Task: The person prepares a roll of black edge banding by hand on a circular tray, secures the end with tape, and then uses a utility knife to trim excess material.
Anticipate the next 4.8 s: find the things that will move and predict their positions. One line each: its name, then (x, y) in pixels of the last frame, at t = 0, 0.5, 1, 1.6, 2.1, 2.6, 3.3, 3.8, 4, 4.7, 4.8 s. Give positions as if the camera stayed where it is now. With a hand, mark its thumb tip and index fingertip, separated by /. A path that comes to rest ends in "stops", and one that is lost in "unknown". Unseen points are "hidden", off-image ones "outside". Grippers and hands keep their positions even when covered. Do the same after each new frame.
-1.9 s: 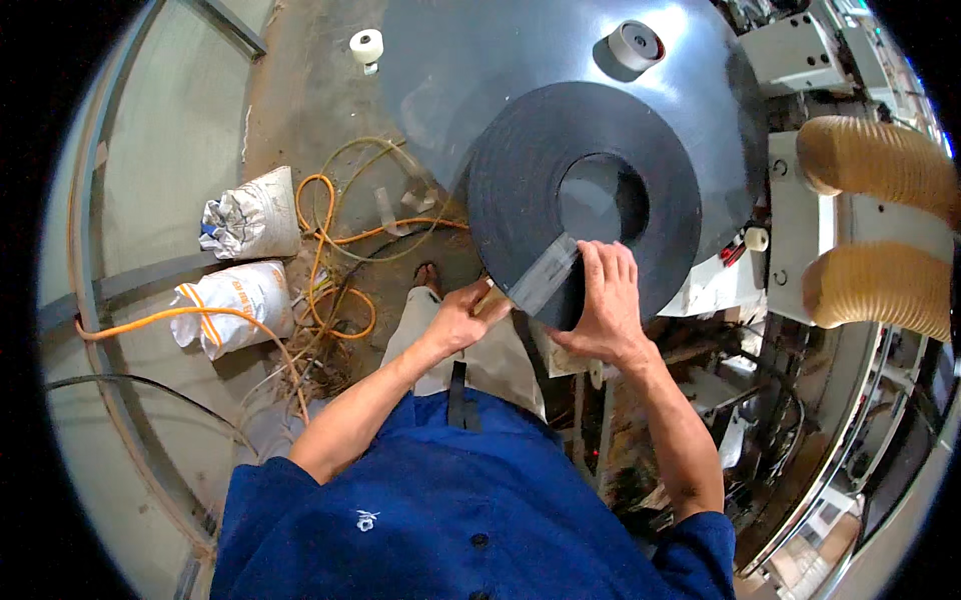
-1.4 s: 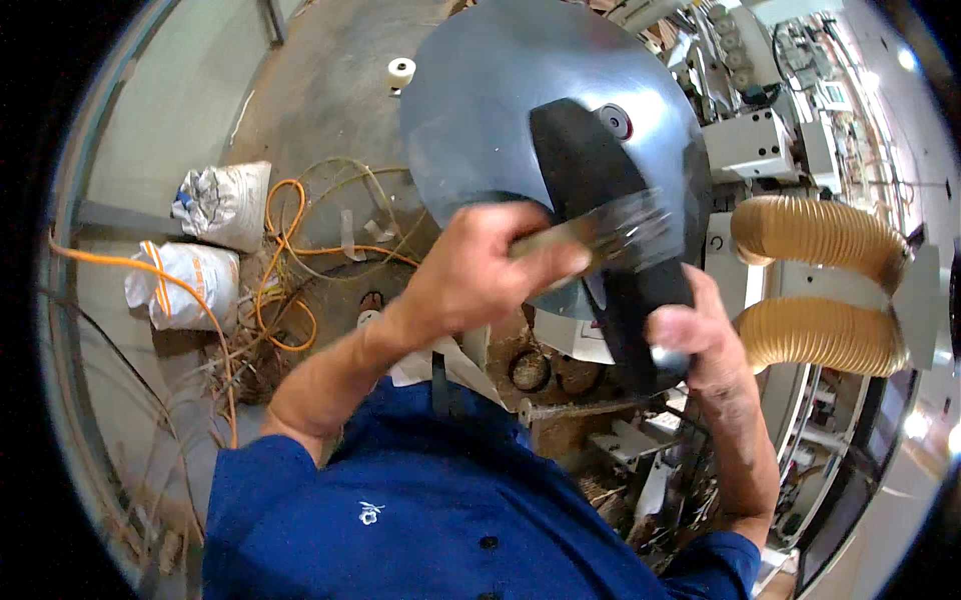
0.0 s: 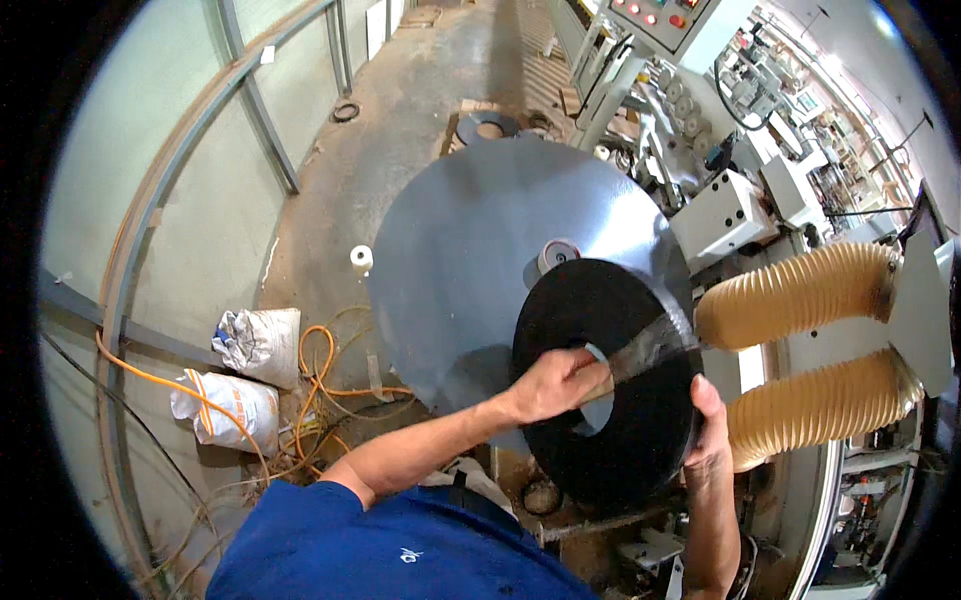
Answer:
large roll of black edge banding: (607, 382) (605, 390) (573, 393) (549, 415) (564, 391) (502, 383) (502, 387) (515, 399) (528, 388) stops
roll of clear tape: (592, 384) (584, 383) (545, 390) (580, 369) (602, 357) (521, 368) (501, 373) (454, 401) (401, 420) (419, 408) (421, 410)
left hand: (599, 372)/(597, 385) (602, 386)/(595, 362) (560, 390)/(575, 392) (604, 399)/(597, 420) (589, 336)/(597, 356) (407, 362)/(470, 364) (414, 373)/(468, 371) (430, 403)/(475, 421) (446, 434)/(479, 421) (383, 379)/(405, 384) (379, 368)/(403, 376)
right hand: (697, 379)/(654, 367) (667, 418)/(656, 387) (602, 418)/(622, 408) (574, 484)/(566, 442) (581, 395)/(584, 379) (536, 377)/(562, 348) (499, 384)/(511, 352) (458, 402)/(447, 379) (412, 418)/(397, 399) (372, 424)/(358, 390) (376, 409)/(362, 374)

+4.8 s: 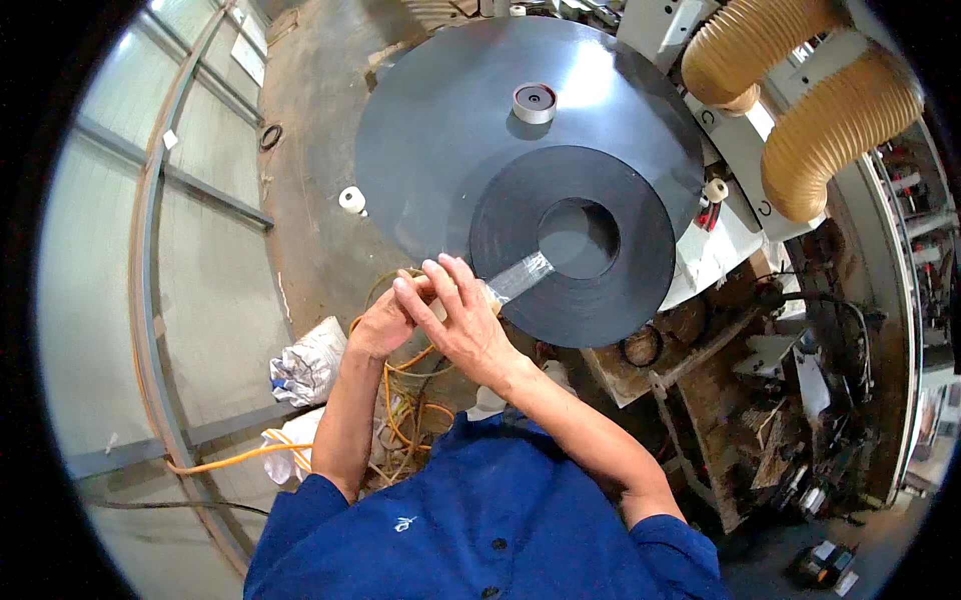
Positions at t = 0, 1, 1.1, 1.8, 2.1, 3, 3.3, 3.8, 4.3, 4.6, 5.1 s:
roll of clear tape: (478, 300) (478, 346) (488, 343) (508, 337) (501, 344) (520, 336) (521, 328) (495, 355) (467, 383) (459, 384) (441, 403)
red and black utility knife: (707, 214) (707, 214) (707, 214) (707, 214) (707, 214) (633, 329) (553, 338) (570, 368) (680, 353) (683, 331) (659, 321)
left hand: (416, 286)/(445, 282) (487, 342)/(473, 329) (500, 343)/(499, 326) (515, 325)/(523, 319) (506, 328)/(514, 341) (527, 321)/(533, 339) (530, 325)/(537, 339) (503, 346)/(509, 358) (481, 372)/(486, 377) (471, 373)/(475, 377) (452, 394)/(455, 398)
right hand: (433, 323)/(399, 290) (563, 334)/(550, 281) (576, 328)/(556, 275) (553, 334)/(541, 291) (678, 273)/(688, 260) (634, 347)/(637, 315) (582, 362)/(584, 342) (592, 383)/(589, 361) (659, 354)/(671, 353) (656, 335)/(679, 337) (647, 344)/(671, 336)

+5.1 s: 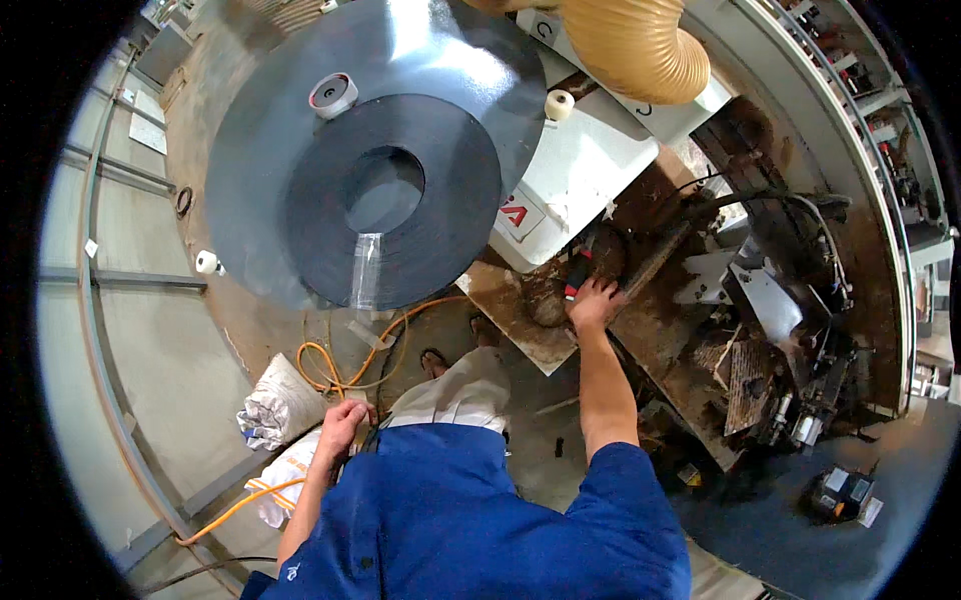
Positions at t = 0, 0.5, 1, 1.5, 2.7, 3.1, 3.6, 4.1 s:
roll of clear tape: (357, 418) (369, 419) (376, 399) (377, 381) (460, 375) (446, 363) (427, 337) (455, 346)
small coils of black banding scrap: (559, 297) (566, 301) (581, 291) (706, 435) hidden hidden hidden hidden
left hand: (364, 406)/(371, 410) (375, 403)/(383, 407) (384, 386)/(391, 389) (391, 372)/(395, 379) (463, 372)/(480, 361) (470, 371)/(479, 347) (460, 369)/(463, 337) (464, 364)/(466, 361)
right hand: (571, 297)/(596, 281) (580, 293)/(591, 287) (583, 290)/(587, 291) (679, 332)/(692, 307) (466, 370)/(462, 357) (485, 369)/(476, 349) (482, 344)/(480, 370) (470, 381)/(479, 356)

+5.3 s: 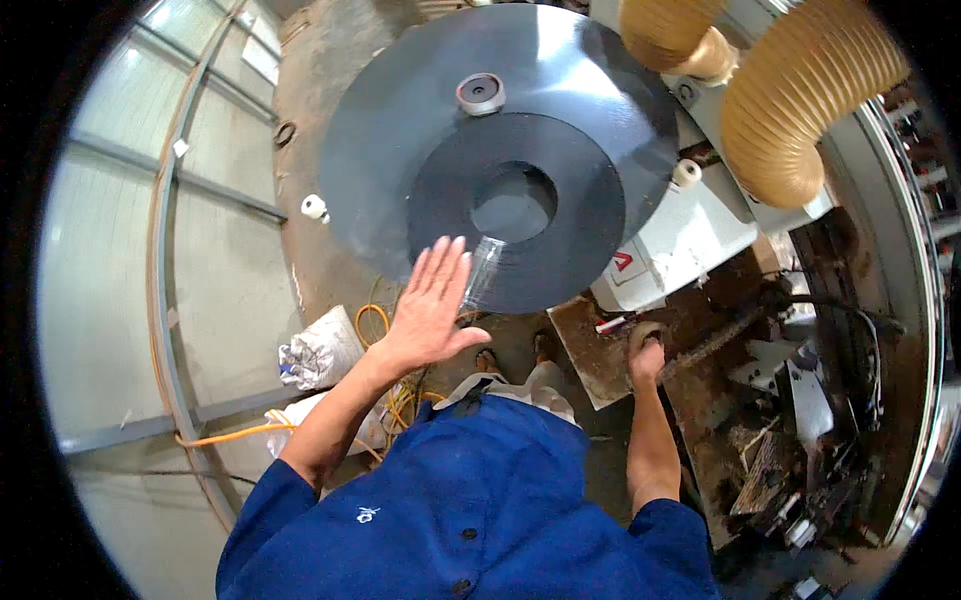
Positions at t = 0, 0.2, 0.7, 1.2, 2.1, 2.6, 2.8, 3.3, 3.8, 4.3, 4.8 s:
large roll of black edge banding: (515, 211) (515, 211) (515, 211) (515, 207) (532, 219) stops
red and black utility knife: (617, 322) (617, 322) hidden hidden hidden (613, 324) (610, 319) (625, 326) (480, 264) (431, 274) (446, 267)
left hand: (484, 327)/(463, 253) (485, 336)/(480, 255) (483, 312)/(495, 252) (478, 284)/(496, 246) (519, 310)/(522, 248) (489, 239)/(486, 239) (488, 240)/(486, 236) (520, 284)/(525, 266) (493, 283)/(493, 266) (441, 291)/(438, 272) (447, 279)/(441, 241)
right hand: (634, 345)/(644, 347) (622, 342)/(634, 344) (586, 326)/(587, 321) (559, 277)/(551, 272) (581, 289)/(571, 287) (609, 322)/(613, 336) (603, 313)/(612, 328) (617, 321)/(623, 329) (522, 301)/(522, 280) (519, 217)/(495, 198) (505, 219)/(506, 213)

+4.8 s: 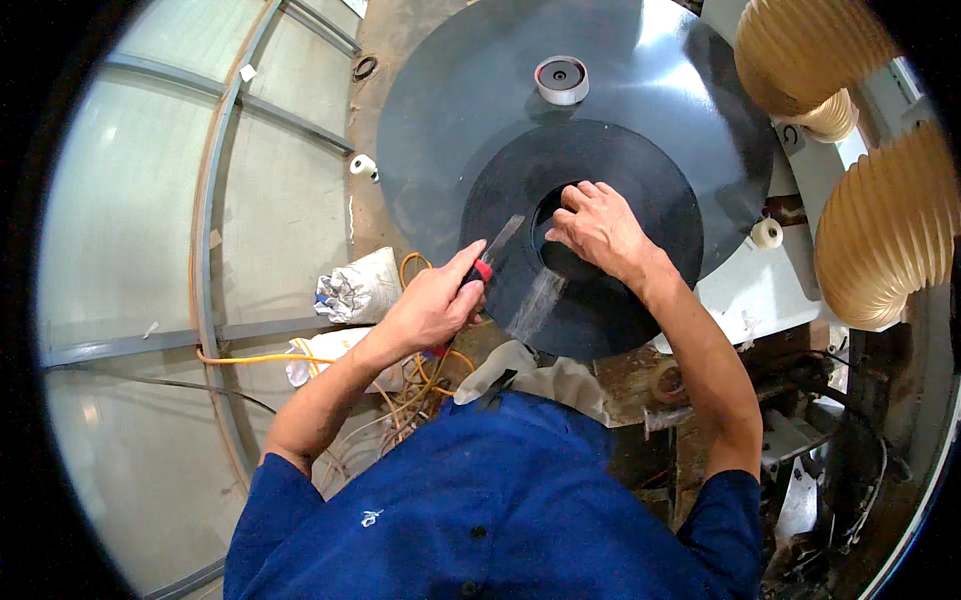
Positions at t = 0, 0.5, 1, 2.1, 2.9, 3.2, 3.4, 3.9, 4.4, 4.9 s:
red and black utility knife: (480, 273) (515, 279) (527, 295) (541, 299) (512, 245) (600, 373) (613, 396) (663, 365) (663, 365) (679, 363)
short strip of black banding: hidden hidden hidden hidden (638, 175) (713, 355) (696, 451) (678, 435) hidden hidden
left hand: (479, 286)/(483, 242) (510, 288)/(515, 242) (527, 305)/(523, 263) (535, 298)/(537, 260) (510, 266)/(508, 220) (573, 389)/(601, 359) (597, 398)/(611, 381) (649, 433)/(643, 435) (610, 403)/(614, 401) (566, 368)/(602, 286)
right hand: (559, 229)/(561, 222) (557, 247)/(560, 237) (562, 249)/(552, 245) (569, 245)/(558, 235) (634, 169)/(635, 163) (749, 341)/(762, 329) (731, 450)/(738, 442) (710, 464)/(708, 458) unknown

